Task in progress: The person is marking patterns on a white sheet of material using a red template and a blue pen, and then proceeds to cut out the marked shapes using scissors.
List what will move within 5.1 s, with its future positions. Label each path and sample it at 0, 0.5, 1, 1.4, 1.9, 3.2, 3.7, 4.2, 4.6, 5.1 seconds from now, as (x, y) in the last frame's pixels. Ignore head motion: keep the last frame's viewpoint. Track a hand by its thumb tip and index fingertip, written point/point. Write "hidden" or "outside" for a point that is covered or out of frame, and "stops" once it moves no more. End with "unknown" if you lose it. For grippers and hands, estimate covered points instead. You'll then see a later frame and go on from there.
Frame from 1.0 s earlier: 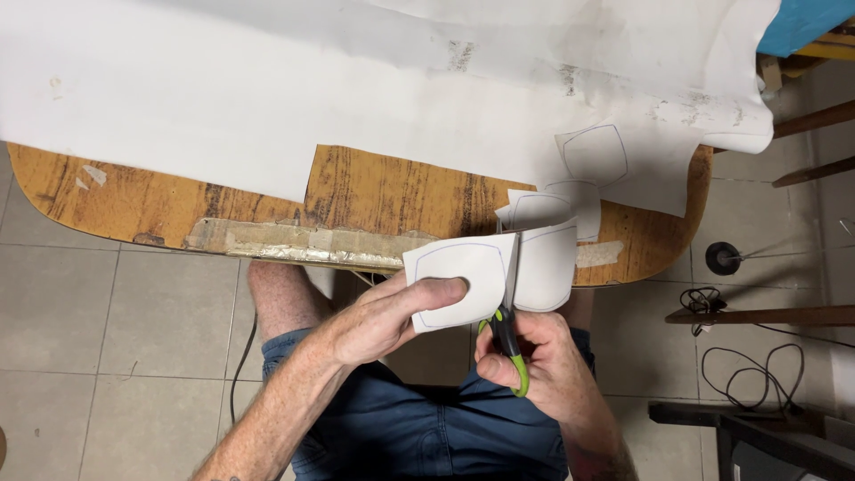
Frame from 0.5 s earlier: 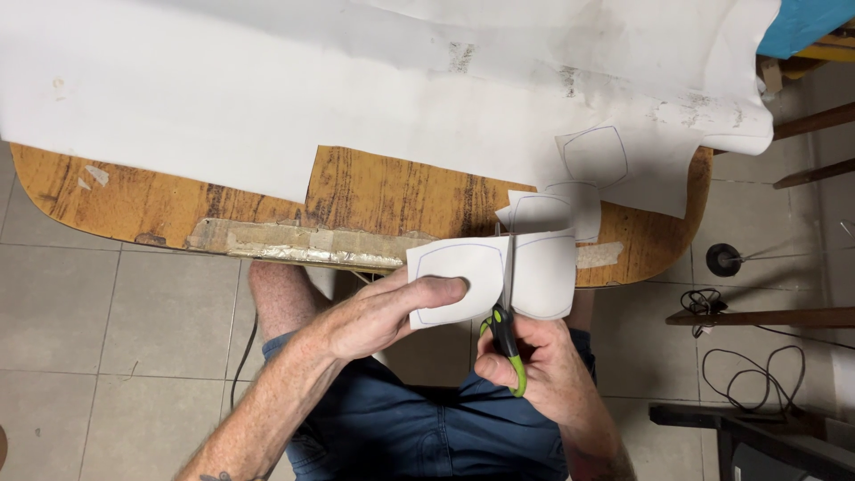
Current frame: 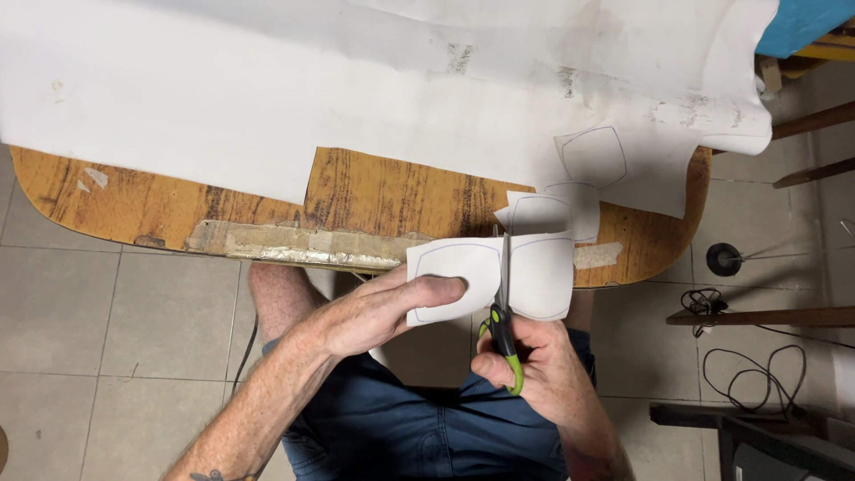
green and black scissors: (502, 323) (501, 323) (506, 315) (505, 303) (505, 275) (519, 283) (484, 326) (489, 364) (521, 339) (527, 313)
white piece with blue outline: (454, 279) (453, 277) (459, 278) (458, 268) (459, 232) (392, 251) (392, 251) (392, 251) (392, 251) (401, 250)
white piece with blue outline: (541, 277) (539, 277) (542, 276) (537, 265) (538, 239) (498, 222) stops
left hand: (454, 289)/(479, 281) (457, 285)/(493, 276) (456, 293)/(479, 291) (458, 286)/(478, 286) (459, 248)/(485, 248) (399, 227)/(380, 169) (488, 367)/(487, 308) (476, 382)/(505, 341) (417, 254)/(405, 210) (416, 243)/(420, 217)
right hand: (471, 359)/(483, 364) (473, 359)/(483, 363) (473, 352)/(486, 362) (473, 336)/(485, 340) (473, 305)/(497, 329) (469, 315)/(470, 319) (442, 359)/(451, 356) (455, 367)/(467, 385) (470, 351)/(471, 336) (473, 332)/(478, 318)

